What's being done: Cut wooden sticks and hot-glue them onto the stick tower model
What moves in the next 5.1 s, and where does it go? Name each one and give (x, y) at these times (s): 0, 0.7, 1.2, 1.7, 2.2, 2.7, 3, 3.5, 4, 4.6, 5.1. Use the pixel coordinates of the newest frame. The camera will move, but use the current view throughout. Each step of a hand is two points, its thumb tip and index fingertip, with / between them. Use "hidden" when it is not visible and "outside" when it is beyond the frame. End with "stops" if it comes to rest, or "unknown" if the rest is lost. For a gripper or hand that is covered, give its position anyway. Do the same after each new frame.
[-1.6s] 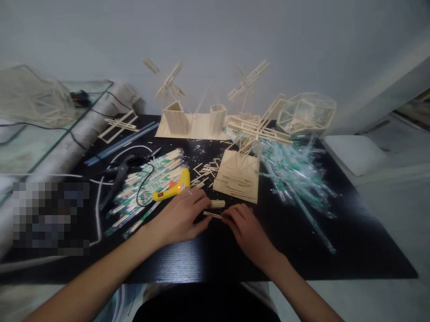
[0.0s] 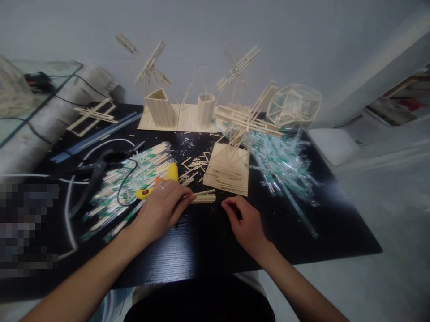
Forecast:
left hand: (191, 198)/(191, 198) (195, 201)/(196, 200) (195, 200)/(198, 198) (196, 201)/(200, 196) stops
right hand: (225, 204)/(223, 206) (210, 227)/(204, 215) (219, 235)/(211, 223) (212, 250)/(204, 234) (215, 246)/(208, 225) (211, 241)/(205, 225) (217, 241)/(209, 232) (210, 217)/(212, 223) stops

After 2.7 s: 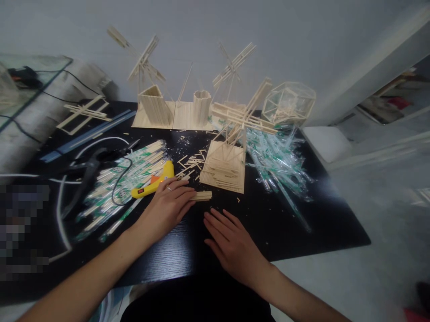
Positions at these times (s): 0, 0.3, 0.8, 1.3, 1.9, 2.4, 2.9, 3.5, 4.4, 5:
right hand: (208, 238)/(201, 222) (213, 237)/(205, 229) (207, 214)/(209, 220) (209, 212)/(208, 218) (210, 218)/(204, 219) (210, 214)/(207, 220) (210, 211)/(208, 216) stops

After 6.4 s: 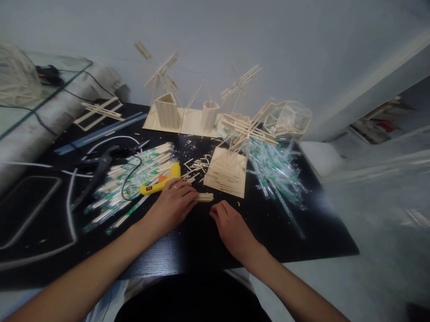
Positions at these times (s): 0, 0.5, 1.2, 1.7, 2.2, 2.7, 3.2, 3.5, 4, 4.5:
yellow hot glue gun: (165, 180) (165, 180) (165, 180) (165, 180) (165, 180) (165, 180) (173, 178) (173, 178) (174, 170) (164, 169)
left hand: (196, 199)/(200, 198) (196, 199)/(200, 198) (195, 198)/(199, 196) (195, 198)/(199, 197) (196, 197)/(198, 196) (191, 190)/(194, 187) (161, 179)/(167, 175) (164, 184)/(168, 176) (170, 180)/(168, 169) (170, 172)/(163, 172)
right hand: (212, 213)/(209, 216) (212, 210)/(208, 213) (248, 194)/(246, 190) (251, 193)/(251, 193) (251, 185)/(244, 184) (235, 188)/(232, 190) (234, 188)/(232, 189) (235, 189)/(232, 190) (232, 186)/(227, 186) (218, 194)/(216, 175)

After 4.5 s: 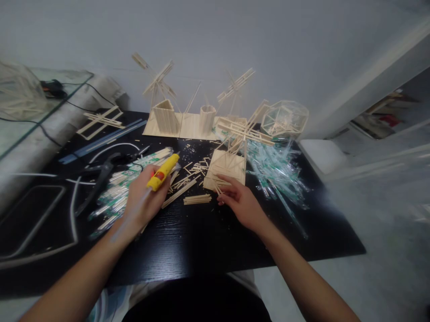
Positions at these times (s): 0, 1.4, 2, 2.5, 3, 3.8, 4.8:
yellow hot glue gun: (163, 174) (172, 181) (174, 182) (175, 182) (180, 187) stops
short wooden stick: (222, 182) (193, 202) (193, 209) (201, 203) (219, 178) (217, 181) (215, 184)
short wooden stick: (219, 188) (189, 204) (189, 211) (191, 206) stops
left hand: (169, 176)/(163, 177) (191, 191)/(186, 191) (193, 192)/(187, 193) (194, 191)/(186, 193) (193, 195)/(185, 191) (191, 193)/(183, 190) (182, 188)/(178, 204)
right hand: (218, 196)/(215, 177) (182, 219)/(188, 191) (194, 228)/(185, 191) (202, 222)/(196, 188) (214, 196)/(220, 167) (211, 198)/(219, 168) (213, 205)/(215, 170)

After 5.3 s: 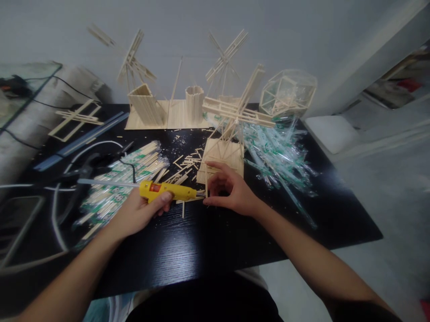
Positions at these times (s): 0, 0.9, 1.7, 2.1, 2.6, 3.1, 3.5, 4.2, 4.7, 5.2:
yellow hot glue gun: (167, 192) (165, 187) (160, 183) (158, 180) (144, 174) (113, 194) stops
short wooden stick: (206, 182) (204, 188) (202, 192) (202, 194) (206, 183) (209, 179) (207, 180) (207, 184) stops
left hand: (173, 193)/(166, 209) (170, 187)/(162, 205) (167, 182)/(159, 202) (164, 179)/(160, 197) (149, 184)/(147, 176) (165, 210)/(165, 181) (186, 226)/(183, 188) (191, 224)/(191, 199) (192, 225)/(188, 199) (189, 230)/(186, 202)
right hand: (205, 206)/(205, 165) (203, 211)/(201, 169) (203, 217)/(197, 173) (204, 218)/(197, 173) (206, 205)/(204, 165) (205, 197)/(208, 162) (202, 195)/(207, 163) (202, 199)/(207, 167) (200, 200)/(205, 168) (200, 199)/(204, 169)

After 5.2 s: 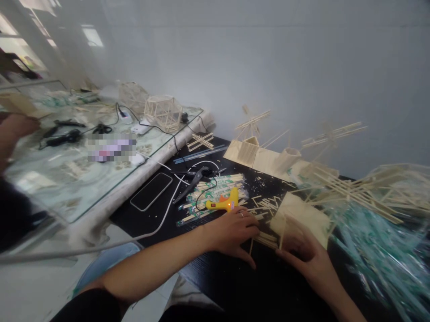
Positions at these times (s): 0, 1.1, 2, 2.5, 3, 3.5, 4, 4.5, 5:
short wooden stick: (282, 233) (289, 234) (286, 247) (291, 249) (291, 251) stops
short wooden stick: (252, 244) hidden (263, 243) (271, 247) (270, 249) stops
left hand: (257, 268)/(259, 239) (256, 233)/(256, 233) (271, 247)/(274, 225) (267, 279)/(280, 225) (266, 274)/(279, 229) (268, 272)/(279, 231) (266, 272)/(280, 231) (266, 272)/(278, 232) (265, 270)/(276, 231)
right hand: (278, 246)/(284, 218) (281, 244)/(291, 218) (294, 270)/(276, 226) (302, 271)/(278, 227) (304, 273)/(275, 228) (307, 277)/(276, 231) (307, 277)/(275, 230) (304, 277)/(275, 231) (303, 275)/(274, 229)

